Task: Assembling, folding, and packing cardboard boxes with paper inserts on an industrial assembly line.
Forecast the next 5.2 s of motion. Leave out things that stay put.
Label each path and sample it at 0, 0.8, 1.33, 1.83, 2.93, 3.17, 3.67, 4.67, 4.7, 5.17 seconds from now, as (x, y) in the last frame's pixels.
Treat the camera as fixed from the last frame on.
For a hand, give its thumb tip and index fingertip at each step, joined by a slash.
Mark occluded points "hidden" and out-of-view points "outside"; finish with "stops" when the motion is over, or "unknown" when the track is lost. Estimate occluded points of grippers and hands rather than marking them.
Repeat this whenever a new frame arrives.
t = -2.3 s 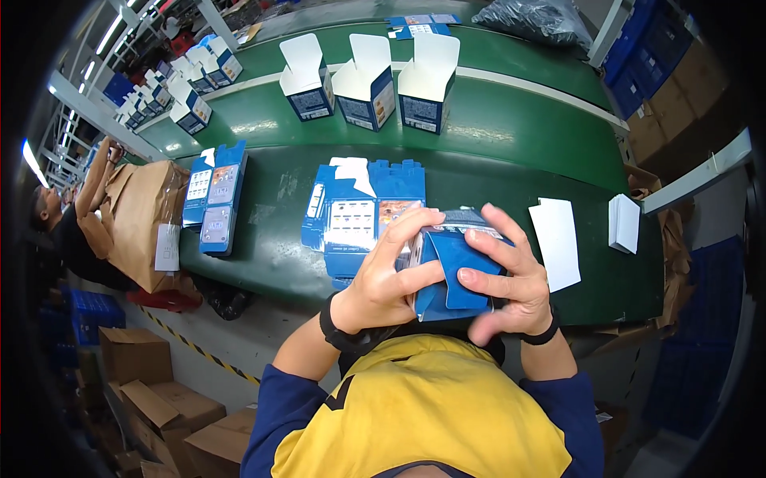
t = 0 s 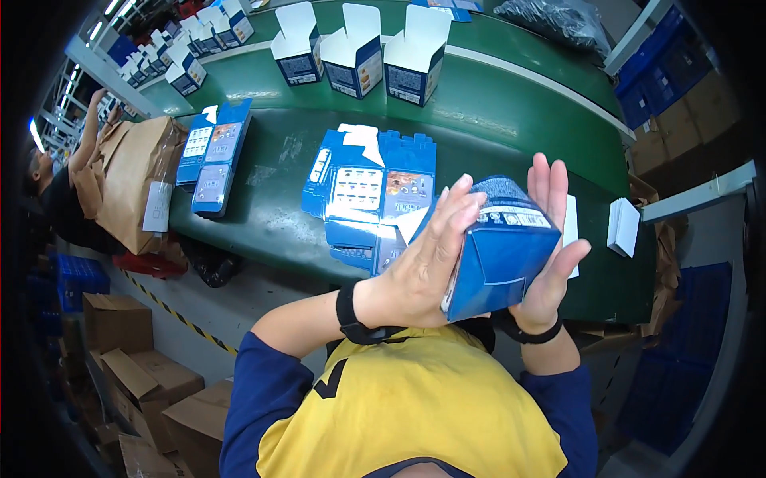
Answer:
blue printed carton: (500, 249) (474, 66) (433, 56) stops
blue printed carton: (381, 201) (381, 201) (388, 210) (360, 229) (448, 237) (462, 274) (490, 267) (494, 272) (496, 272) (538, 288)
left hand: (484, 288)/(481, 201) (360, 217)/(333, 173) (372, 220)/(342, 167) (336, 205)/(298, 156) (430, 339)/(438, 207) (433, 283)/(415, 190) (441, 280)/(471, 271) (462, 305)/(488, 243) (464, 308)/(489, 243) (485, 298)/(472, 187)
right hand: (585, 265)/(551, 178) (463, 97)/(514, 59) (409, 215)/(459, 166) (388, 245)/(433, 179) (445, 286)/(547, 172) (447, 368)/(572, 193) (570, 304)/(538, 178) (462, 270)/(474, 204) (465, 270)/(476, 205) (578, 247)/(546, 186)

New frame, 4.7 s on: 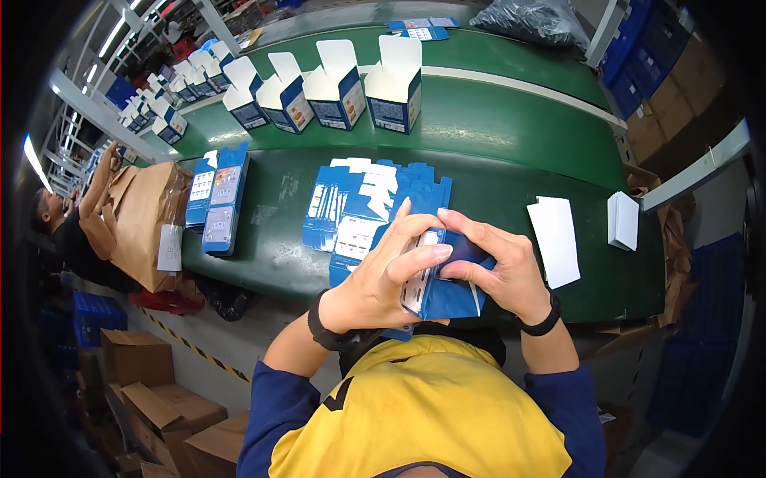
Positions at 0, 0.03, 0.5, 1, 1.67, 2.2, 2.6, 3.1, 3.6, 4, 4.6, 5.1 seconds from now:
blue printed carton: (445, 275) (445, 275) (473, 283) (475, 266) (472, 96) (457, 97) stops
blue printed carton: (357, 239) (357, 239) (357, 239) (357, 239) (401, 252) (461, 213) (474, 248) (511, 265) (523, 257) (518, 257) (515, 260) (547, 264)
left hand: (449, 313)/(453, 252) (450, 316)/(453, 252) (472, 306)/(434, 203) (456, 299)/(474, 257) (382, 267)/(351, 228) (413, 239)/(386, 188) (459, 241)/(438, 185) (474, 272)/(465, 201) (483, 281)/(508, 270) (479, 275)/(502, 258) (485, 277)/(514, 234) (497, 279)/(516, 211)
right hand: (444, 280)/(447, 218) (446, 281)/(449, 219) (545, 243)/(512, 191) (546, 214)/(494, 174) (460, 127)/(501, 97) (481, 251)/(478, 224) (467, 279)/(488, 223) (504, 342)/(548, 195) (546, 269)/(546, 191) (510, 285)/(526, 237) (498, 262)/(499, 218) (530, 259)/(517, 212)

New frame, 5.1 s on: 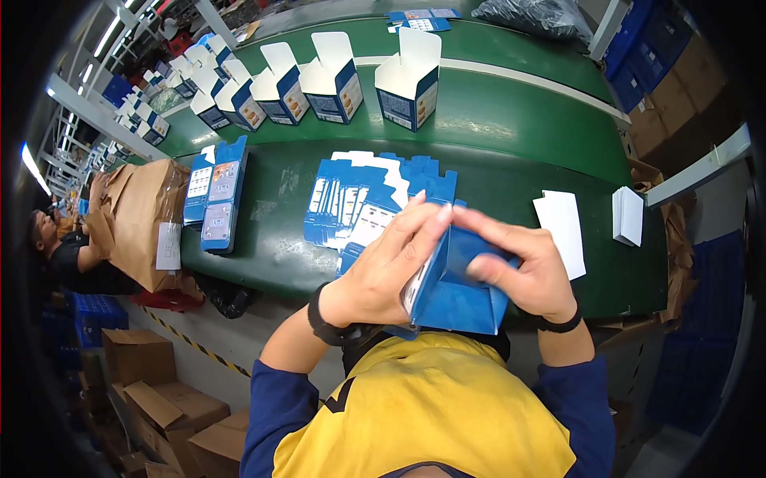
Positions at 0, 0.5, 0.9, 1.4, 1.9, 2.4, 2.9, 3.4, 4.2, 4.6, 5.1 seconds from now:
blue printed carton: (457, 277) (515, 279) (529, 260) (560, 192) (594, 187) stops
blue printed carton: hidden hidden hidden (434, 246) (389, 226) (449, 224) stops
stack of flat blue cartons: (371, 206) (371, 206) (371, 206) (391, 219) (375, 209) (445, 215) stops
white and brown cardboard insert: (563, 231) (563, 231) (563, 231) (563, 231) (563, 233) (564, 230) (506, 288) (500, 287) (503, 272) (499, 266) (519, 255)
white paper leaflet: (628, 216) (628, 216) (628, 216) (628, 216) (628, 216) (628, 216) (628, 216) (628, 216) (625, 227) (635, 211) (517, 282)
left hand: (445, 287)/(451, 206) (469, 302)/(452, 205) (475, 283)/(489, 233) (449, 318)/(476, 281) (410, 270)/(419, 228) (452, 311)/(474, 263) (525, 279)/(519, 253) (518, 286)/(514, 291) (511, 274)/(494, 231) (512, 266)/(501, 228) (530, 272)/(524, 244)
right hand: (476, 266)/(462, 208) (575, 241)/(522, 170) (588, 226)/(533, 157) (526, 230)/(579, 172) (558, 266)/(587, 241) (571, 258)/(581, 242) (538, 295)/(544, 280) (527, 287)/(540, 252) (630, 258)/(640, 235) (657, 239)/(657, 235) (571, 281)/(563, 268)

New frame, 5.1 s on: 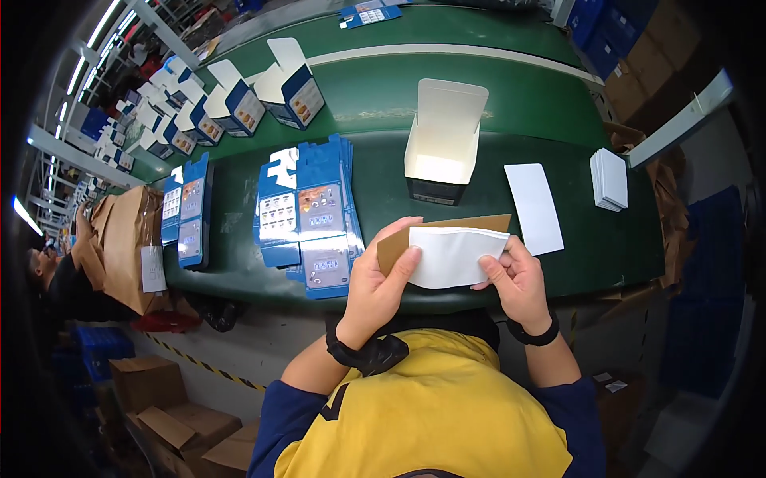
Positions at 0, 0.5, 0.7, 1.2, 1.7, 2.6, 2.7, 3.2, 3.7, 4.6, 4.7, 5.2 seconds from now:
blue printed carton: (443, 147) (443, 147) (443, 147) (443, 147) (443, 147) (467, 162) (473, 156) (472, 152) (456, 155) (457, 169) (456, 171) (458, 177)
white and brown cardboard insert: (443, 229) (457, 281) (437, 286) (440, 290) (458, 286) (467, 129) (474, 131) (487, 138) (472, 144) (460, 167) (461, 168) (460, 186)
left hand: (415, 253)/(413, 221) (424, 293)/(436, 286) (427, 295)/(441, 297) (433, 302)/(450, 316) (444, 305)/(461, 314) (470, 198)/(435, 113) (467, 201)/(431, 119) (487, 195)/(440, 126) (477, 203)/(416, 130) (464, 214)/(437, 150) (463, 216)/(437, 149) (462, 227)/(452, 160)
right hand: (485, 257)/(480, 243) (469, 280)/(498, 232) (466, 282)/(463, 246) (460, 288)/(454, 236) (454, 287)/(476, 271) (486, 127)/(481, 98) (496, 137)/(491, 108) (493, 138)/(498, 121) (482, 151)/(480, 131) (483, 182)/(443, 163) (481, 190)/(446, 166) (493, 216)/(463, 191)

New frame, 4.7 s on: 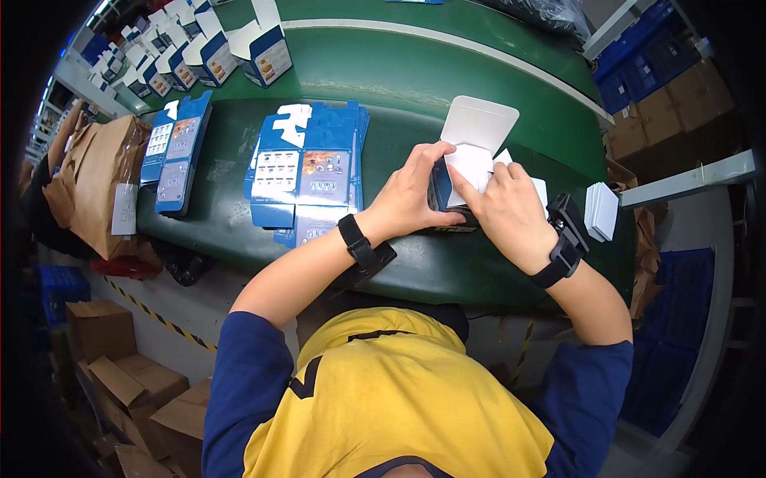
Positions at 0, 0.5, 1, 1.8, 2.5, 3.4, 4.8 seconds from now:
blue printed carton: (467, 173) (468, 180) (466, 179) (493, 187) (504, 186) (447, 157) (359, 167)
white and brown cardboard insert: (469, 171) (463, 188) (466, 188) (450, 201) (452, 199) (438, 194) hidden
left hand: (457, 218)/(450, 146) (453, 229)/(462, 161) (450, 229)/(466, 166) (445, 230)/(466, 166) (447, 232)/(471, 170) (385, 234)/(395, 149) (366, 233)/(344, 153)
right hand: (482, 197)/(453, 165) (487, 225)/(463, 194) (483, 215)/(471, 189) (480, 220)/(467, 215) (476, 225)/(452, 223) (456, 236)/(475, 152) (421, 257)/(418, 142)

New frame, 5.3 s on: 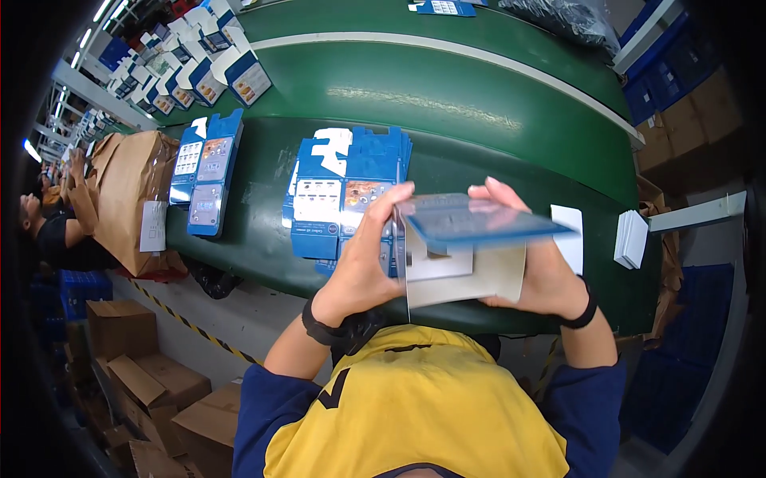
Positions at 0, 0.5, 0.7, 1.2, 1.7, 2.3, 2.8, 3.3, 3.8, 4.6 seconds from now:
blue printed carton: (467, 249) (463, 48) (430, 45) stops
blue printed carton: (339, 203) (347, 215) (346, 213) (356, 204) (433, 243) (456, 293) (449, 294) (436, 301) (445, 316) (467, 222)
left hand: (417, 270)/(404, 188) (319, 254)/(292, 209) (322, 243)/(293, 199) (335, 226)/(280, 184) (396, 279)/(383, 196) (428, 299)/(411, 244) (439, 314)/(444, 299) (430, 325)/(419, 295) (435, 328)/(452, 283) (414, 260)/(433, 245)
right hand: (475, 289)/(491, 175) (483, 91)/(503, 53) (469, 119)/(499, 83) (391, 225)/(436, 153) (411, 315)/(467, 216) (463, 364)/(502, 222) (482, 305)/(510, 212) (448, 326)/(465, 259) (469, 316)/(464, 253) (509, 219)/(484, 156)

